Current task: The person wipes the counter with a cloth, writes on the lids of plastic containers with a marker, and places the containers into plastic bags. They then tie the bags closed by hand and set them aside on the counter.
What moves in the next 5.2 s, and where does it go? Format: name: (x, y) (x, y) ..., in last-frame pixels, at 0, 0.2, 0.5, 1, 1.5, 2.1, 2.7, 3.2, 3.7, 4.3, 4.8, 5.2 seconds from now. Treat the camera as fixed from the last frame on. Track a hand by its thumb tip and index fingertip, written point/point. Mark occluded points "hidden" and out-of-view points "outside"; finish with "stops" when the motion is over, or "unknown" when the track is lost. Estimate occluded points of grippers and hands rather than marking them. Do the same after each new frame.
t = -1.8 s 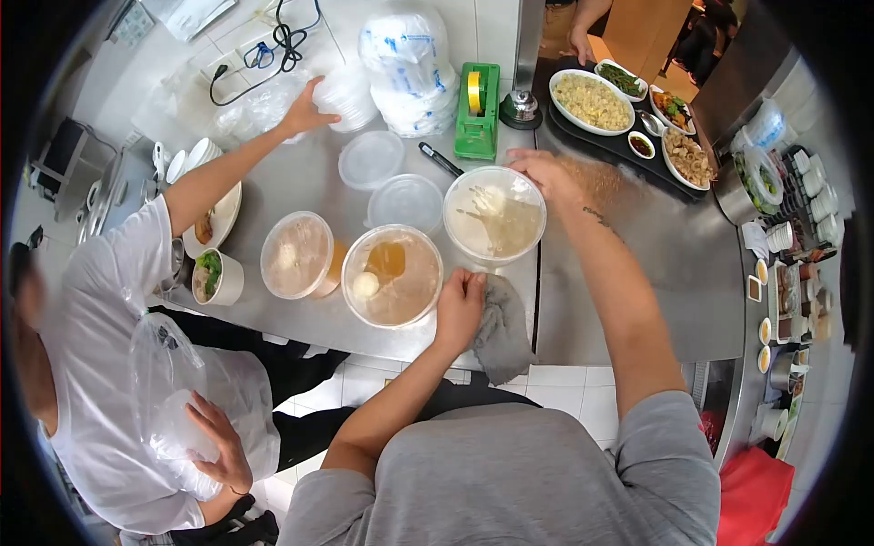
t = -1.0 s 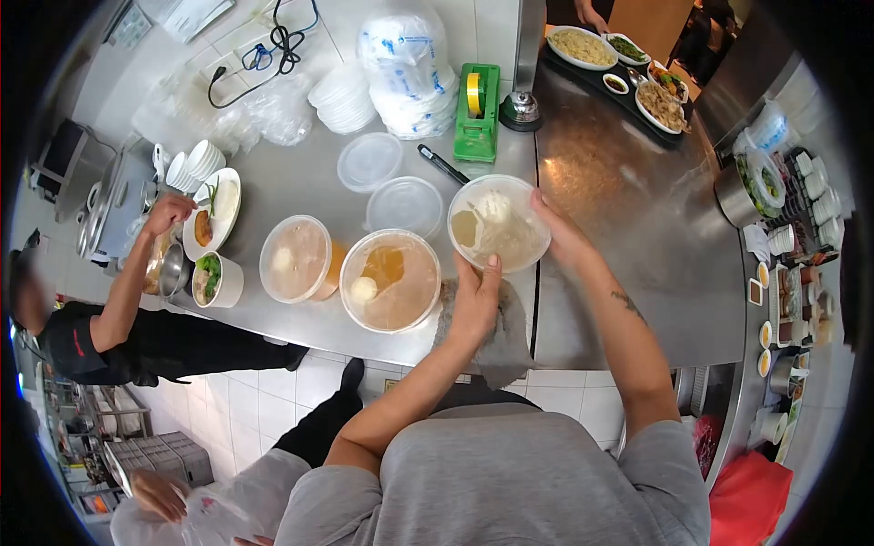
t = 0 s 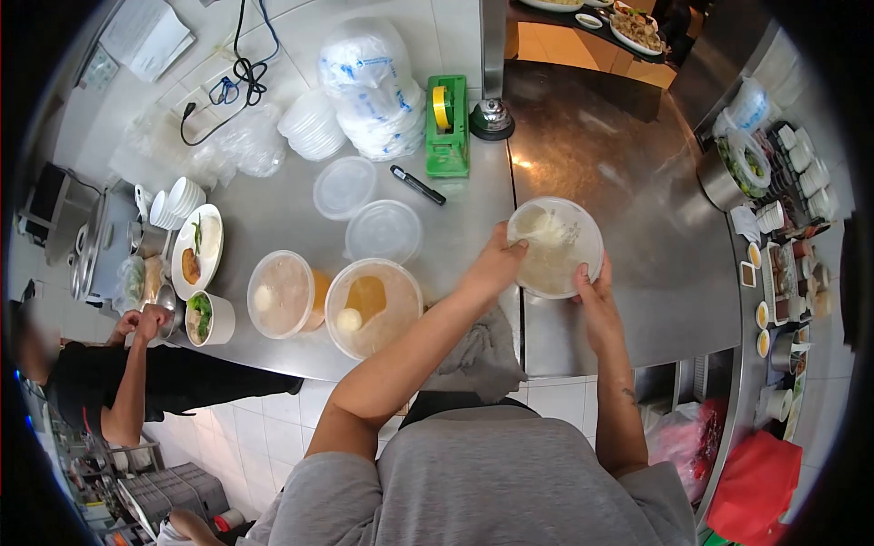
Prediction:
large lidded plastic tub of pale soup: (554, 247) (568, 244) (566, 245) (566, 245) (566, 245) (569, 245) stops
left hand: (528, 240)/(519, 225) (531, 237)/(526, 225) (435, 124)/(431, 137) (431, 314)/(428, 313) (457, 322)/(461, 330) (550, 288)/(534, 289) (530, 287)/(530, 286) (436, 136)/(432, 146) (454, 338)/(452, 341) (264, 370)/(277, 375) (288, 352)/(295, 365) (294, 335)/(292, 342)
right hand: (584, 263)/(591, 243) (600, 264)/(606, 248) (574, 203)/(577, 191) (444, 146)/(436, 149) (443, 141)/(444, 131) (577, 212)/(567, 199) (612, 219)/(598, 220) (459, 127)/(443, 154) (445, 148)/(434, 148) (295, 200)/(302, 158) (288, 252)/(285, 239) (290, 257)/(295, 256)

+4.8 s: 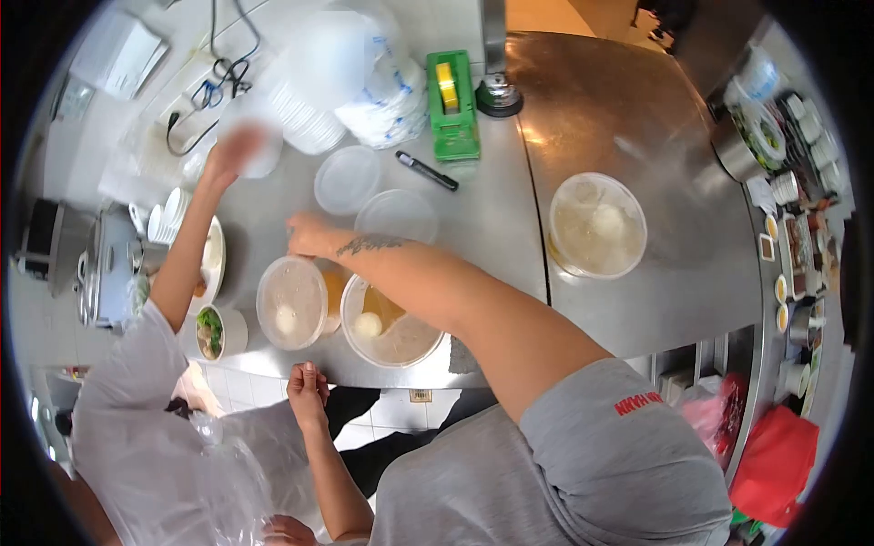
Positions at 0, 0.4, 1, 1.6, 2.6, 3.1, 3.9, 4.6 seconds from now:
lidded plastic tub of brown broth with egg: (298, 302) (295, 303) (287, 297) (487, 273) (701, 296) stops
left hand: (306, 363)/(315, 375) (310, 342)/(309, 349) (266, 328)/(276, 317) (431, 323)/(437, 289) (710, 274)/(702, 256) (452, 102)/(446, 116) (510, 291)/(509, 298) (711, 364)/(701, 374)
right hand: (295, 256)/(289, 242) (297, 260)/(302, 258) (271, 255)/(288, 254) (518, 211)/(489, 208) (747, 298)/(754, 289) (477, 110)/(457, 135) (407, 137)/(411, 135) (745, 245)/(743, 224)

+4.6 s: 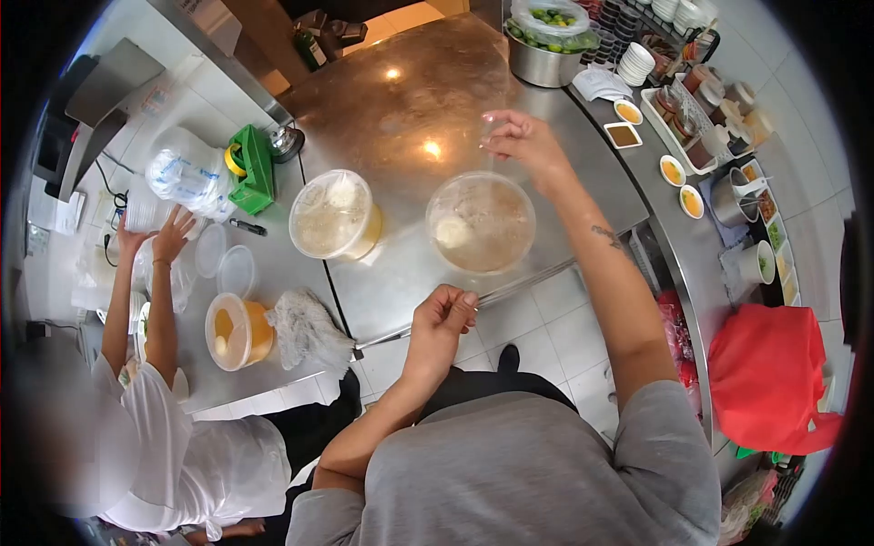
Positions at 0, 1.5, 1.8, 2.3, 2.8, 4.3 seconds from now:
lidded plastic tub of brown broth with egg: (481, 224) (475, 196) (480, 194) (480, 194) (477, 195) (474, 201)
gray cloth: (310, 330) (457, 267) (466, 275) (505, 269) (496, 261) (415, 278)
left hand: (473, 293)/(473, 309) (467, 251)/(440, 231) (479, 278)/(470, 259) (462, 273)/(454, 259) (451, 241)/(419, 222) (381, 250)/(365, 230)
right hand: (487, 142)/(484, 122) (518, 162)/(503, 164) (538, 161)/(527, 158) (548, 250)/(558, 236) (535, 165)/(522, 155) (537, 188)/(524, 184)

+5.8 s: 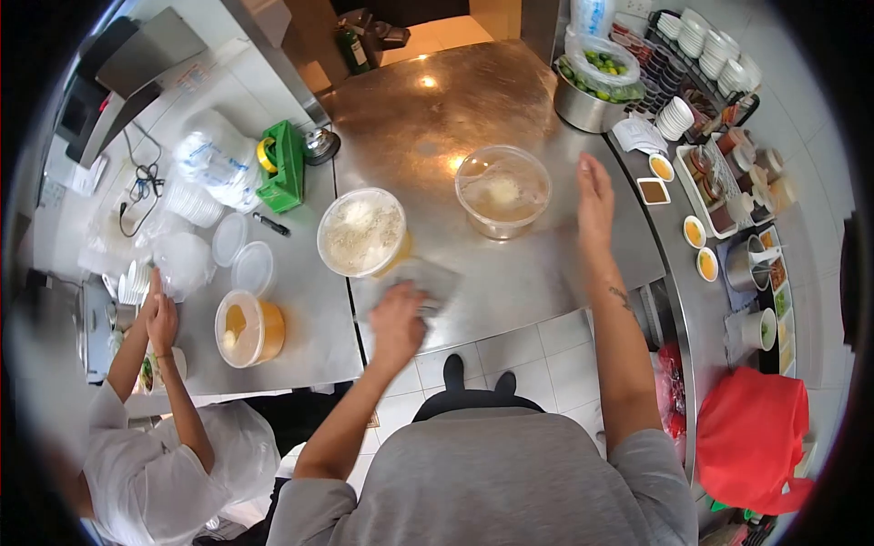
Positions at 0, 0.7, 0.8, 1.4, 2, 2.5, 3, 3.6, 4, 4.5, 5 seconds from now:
gray cloth: (414, 292) (319, 321) stops
black marker: (272, 224) (272, 224) (274, 218) (298, 159) (563, 214) (486, 150) (448, 154) (471, 165) (466, 170) (473, 177) (484, 169)
black marker cap: hidden hidden hidden hidden (545, 248) (553, 222) (557, 207) (561, 186) stops
left hand: (415, 322)/(425, 297) (276, 228)/(268, 231) (277, 206)/(260, 207) (309, 170)/(291, 152) (549, 169)/(543, 206) (446, 113)/(473, 140) (467, 153)/(457, 144) (489, 174)/(483, 172) (488, 177)/(480, 175) (489, 183)/(482, 180) (504, 174)/(497, 173)
right hand: (582, 166)/(581, 158) (476, 256)/(471, 241) (438, 267)/(429, 253) (467, 234)/(465, 218) (535, 245)/(520, 247) (550, 172)/(554, 177) (539, 194)/(545, 197) (549, 175)/(550, 189) stops

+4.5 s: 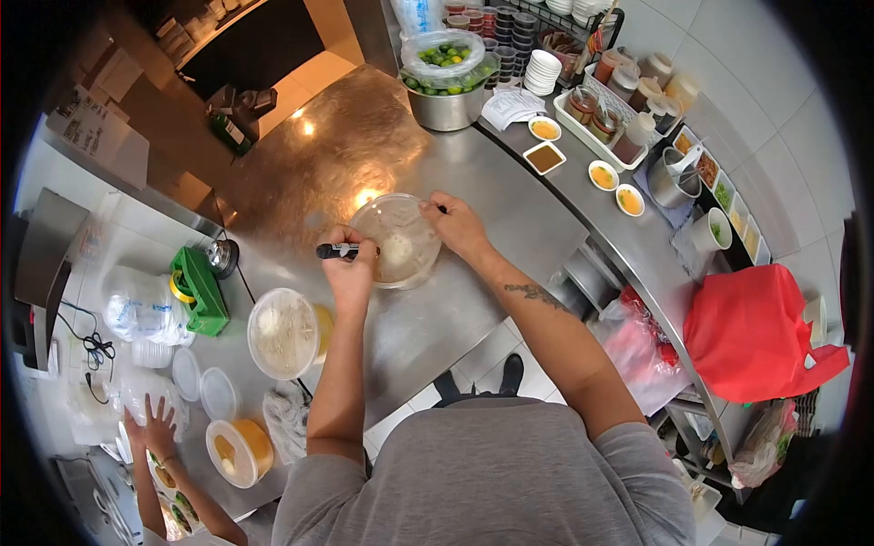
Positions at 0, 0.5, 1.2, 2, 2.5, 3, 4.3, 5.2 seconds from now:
black marker: (345, 251) (348, 243) (349, 244) (334, 259) (332, 254) (354, 244) (247, 481) (209, 487)
black marker cap: (442, 209) (443, 209) (442, 209) (441, 209) (442, 209) (442, 209) (444, 206) (325, 364)
left hand: (367, 244)/(358, 245) (374, 232)/(366, 236) (373, 233)/(366, 238) (356, 250)/(349, 254) (356, 247)/(349, 249) (379, 230)/(372, 236) (246, 460)/(247, 463) (209, 473)/(211, 478)
right hand: (424, 206)/(430, 216) (423, 205)/(427, 216) (424, 204)/(428, 215) (426, 205)/(429, 214) (426, 206)/(427, 213) (426, 204)/(428, 214) (425, 203)/(433, 202) (235, 436)/(247, 427)

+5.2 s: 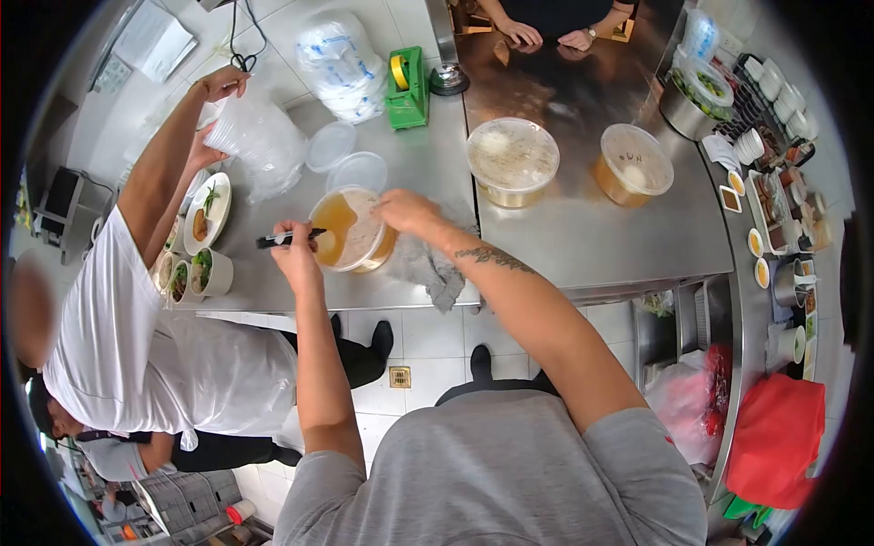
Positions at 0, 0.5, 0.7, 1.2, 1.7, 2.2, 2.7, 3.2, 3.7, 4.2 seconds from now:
black marker: (289, 238) (302, 239) (304, 239) (310, 232) (316, 231) (317, 217) (476, 128) (469, 129) stops
black marker cap: (553, 197) (446, 227) (513, 250) (566, 257) (565, 258) (574, 253) hidden hidden hidden hidden
left hand: (307, 222)/(302, 229) (321, 226)/(317, 232) (322, 226)/(318, 231) (329, 219)/(324, 226) (337, 217)/(332, 221) (335, 199)/(328, 204) (493, 122)/(487, 122) (486, 121)/(480, 127) (489, 127)/(477, 127) (490, 128)/(482, 132)
right hand: (370, 208)/(384, 214) (427, 231)/(438, 227) (494, 250)/(501, 243) (554, 257)/(566, 241) (552, 260)/(563, 242) (559, 248)/(573, 235) (546, 157)/(544, 174) (547, 150)/(547, 159) (555, 155)/(559, 167) (552, 153)/(549, 159)

